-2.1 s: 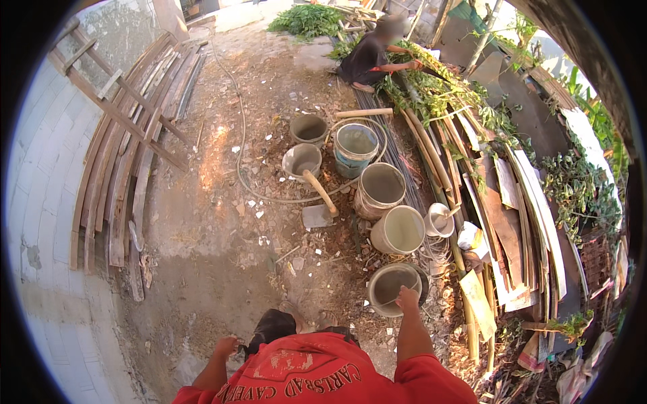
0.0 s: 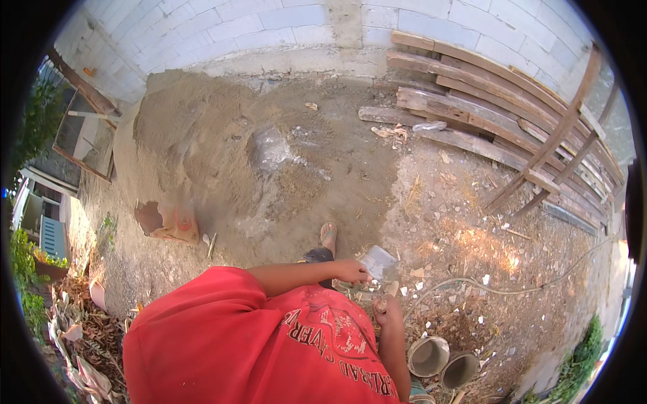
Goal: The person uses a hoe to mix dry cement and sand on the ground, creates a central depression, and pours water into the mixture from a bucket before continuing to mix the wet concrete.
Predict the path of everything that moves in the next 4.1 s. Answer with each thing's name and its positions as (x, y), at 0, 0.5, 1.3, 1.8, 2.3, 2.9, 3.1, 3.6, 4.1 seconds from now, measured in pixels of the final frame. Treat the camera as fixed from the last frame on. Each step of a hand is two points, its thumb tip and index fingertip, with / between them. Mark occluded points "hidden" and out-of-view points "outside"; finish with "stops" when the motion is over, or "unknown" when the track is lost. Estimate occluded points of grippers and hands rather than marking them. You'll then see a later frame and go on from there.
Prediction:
hoe with wooden handle: (378, 280) (349, 161) (273, 133) (286, 89) (300, 93) (285, 121) (277, 116) (268, 122) (215, 117)
left hand: (371, 279)/(367, 280) (359, 163)/(357, 166) (282, 110)/(284, 112) (284, 69)/(286, 72) (306, 83)/(306, 92) (281, 106)/(282, 114) (289, 101)/(291, 110) (293, 105)/(295, 112) (243, 91)/(247, 92)
right hand: (386, 296)/(385, 295) (377, 195)/(379, 193) (386, 71)/(388, 74) (278, 79)/(280, 90) (290, 93)/(292, 94) (274, 120)/(277, 120) (271, 117)/(274, 115) (274, 125)/(275, 122) (220, 114)/(218, 114)

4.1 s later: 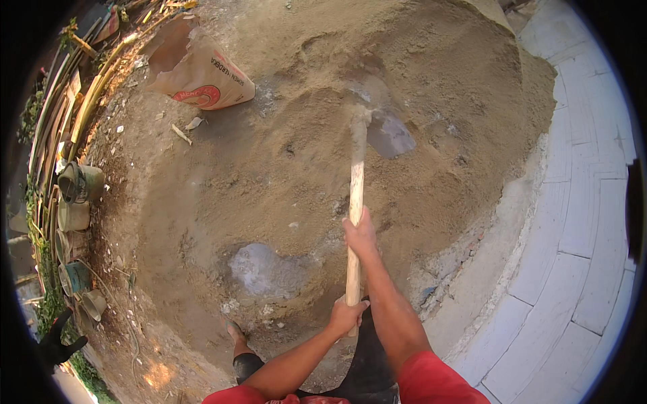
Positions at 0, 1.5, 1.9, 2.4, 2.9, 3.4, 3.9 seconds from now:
hoe with wooden handle: (357, 197) (268, 116) (268, 136) (264, 191) (372, 203) (421, 175) (327, 248)
left hand: (366, 302)/(362, 305) (279, 154)/(270, 154) (286, 186)/(280, 182) (286, 264)/(275, 267) (365, 310)/(354, 302) (433, 239)/(428, 238) (336, 310)/(335, 308)
right hand: (345, 220)/(360, 207) (259, 131)/(267, 126) (269, 160)/(282, 150) (260, 204)/(265, 203) (355, 236)/(364, 238) (416, 179)/(424, 181) (324, 245)/(328, 247)

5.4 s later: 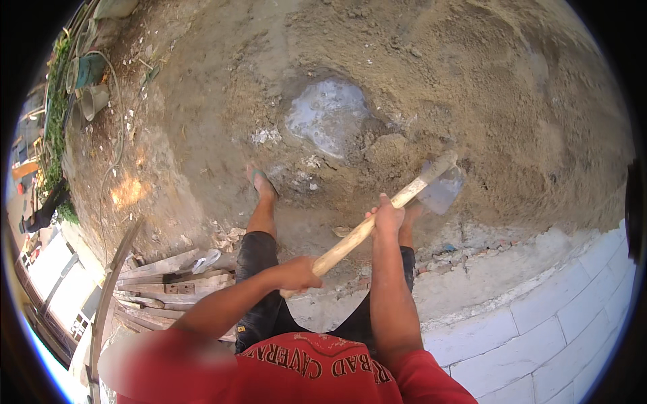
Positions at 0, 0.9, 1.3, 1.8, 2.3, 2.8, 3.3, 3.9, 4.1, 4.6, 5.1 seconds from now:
hoe with wooden handle: (386, 209) (318, 244) (310, 211) (350, 219) (369, 220) (351, 211) (415, 127) (343, 59) (327, 64) (313, 51) (290, 106)
left hand: (323, 286)/(319, 275) (266, 281)/(270, 272) (257, 222)/(260, 219) (298, 233)/(298, 227) (305, 262)/(303, 245) (279, 282)/(274, 266) (404, 183)/(396, 178) (341, 151)/(336, 146) (337, 125)/(336, 127) (301, 156)/(293, 145) (264, 206)/(257, 198)
right hand: (383, 193)/(386, 201) (330, 227)/(329, 231) (329, 195)/(329, 200) (360, 203)/(359, 206) (376, 200)/(374, 204) (350, 195)/(356, 201) (413, 105)/(415, 115) (334, 60)/(351, 60) (324, 62)/(340, 58) (293, 55)/(298, 64) (274, 120)/(282, 121)

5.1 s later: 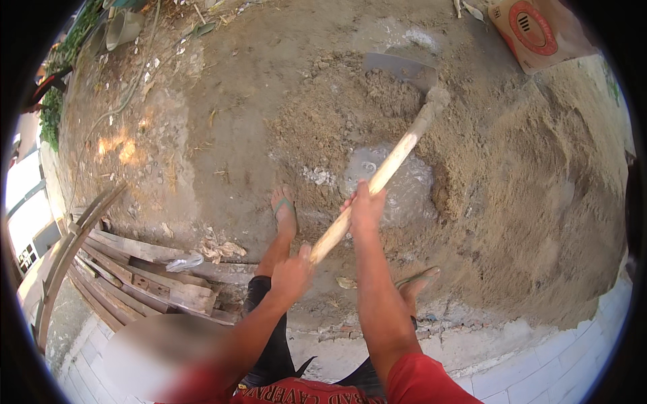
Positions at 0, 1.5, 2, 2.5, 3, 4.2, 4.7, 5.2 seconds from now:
hoe with wooden handle: (384, 173) (337, 115) (364, 197) (419, 185) (466, 180) (462, 277) (464, 242) (445, 299)
left hand: (311, 266)/(305, 256) (325, 215)/(316, 208) (352, 327)/(340, 321) (357, 270)/(354, 260) (407, 219)/(406, 211) (368, 340)/(364, 326) (436, 305)/(433, 304) (385, 369)/(377, 361)
right hand: (363, 182)/(367, 185) (327, 120)/(329, 128) (346, 247)/(356, 240) (400, 192)/(398, 196) (457, 169)/(455, 174) (444, 286)/(444, 290) (453, 236)/(462, 238) (430, 297)/(433, 300)

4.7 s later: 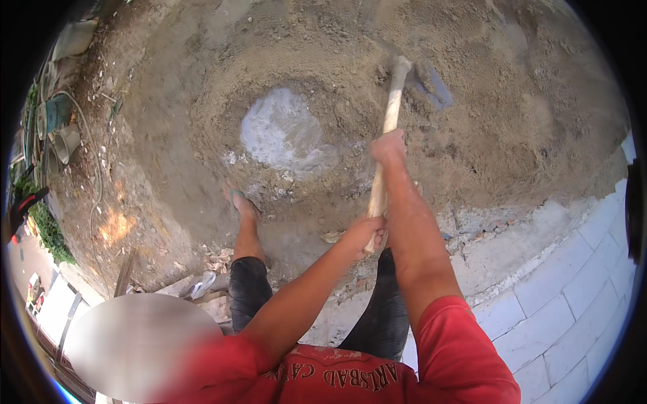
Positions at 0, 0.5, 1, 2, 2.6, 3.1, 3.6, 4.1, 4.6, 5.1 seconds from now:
hoe with wooden handle: (388, 139) (392, 210) (339, 225) (297, 256) (296, 258) (212, 253) (251, 229) (226, 259) (272, 239) (376, 215)
left hand: (386, 222)/(383, 222) (352, 313)/(344, 306) (305, 311)/(302, 301) (254, 328)/(253, 317) (251, 295)/(247, 293) (149, 287)/(150, 273) (198, 243)/(201, 238) (164, 288)/(167, 277) (215, 271)/(215, 259) (327, 277)/(320, 261)
right hand: (378, 140)/(396, 137) (375, 216)/(386, 218) (329, 220)/(340, 221) (294, 239)/(293, 243) (299, 242)/(299, 243) (223, 232)/(222, 236) (259, 213)/(258, 215) (239, 234)/(239, 237) (286, 216)/(287, 218) (369, 202)/(368, 205)

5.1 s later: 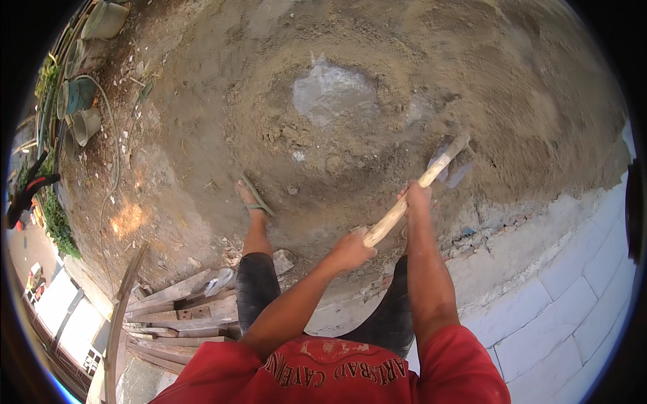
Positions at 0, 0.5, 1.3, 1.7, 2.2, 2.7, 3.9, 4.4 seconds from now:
hoe with wooden handle: (417, 188) (369, 172) (272, 131) (297, 112) (334, 142) (379, 108) (327, 205) (315, 238)
left hand: (371, 249)/(363, 235) (307, 284)/(301, 264) (344, 174)/(348, 177) (333, 226)/(323, 223) (323, 268)/(313, 261) (323, 137)/(323, 134) (264, 306)/(262, 287) (264, 266)/(264, 263)
right hand: (407, 179)/(406, 182) (340, 188)/(359, 188) (272, 140)/(281, 143) (287, 139)/(293, 137) (311, 185)/(320, 183) (381, 100)/(380, 105) (329, 185)/(329, 191) (333, 221)/(333, 223)

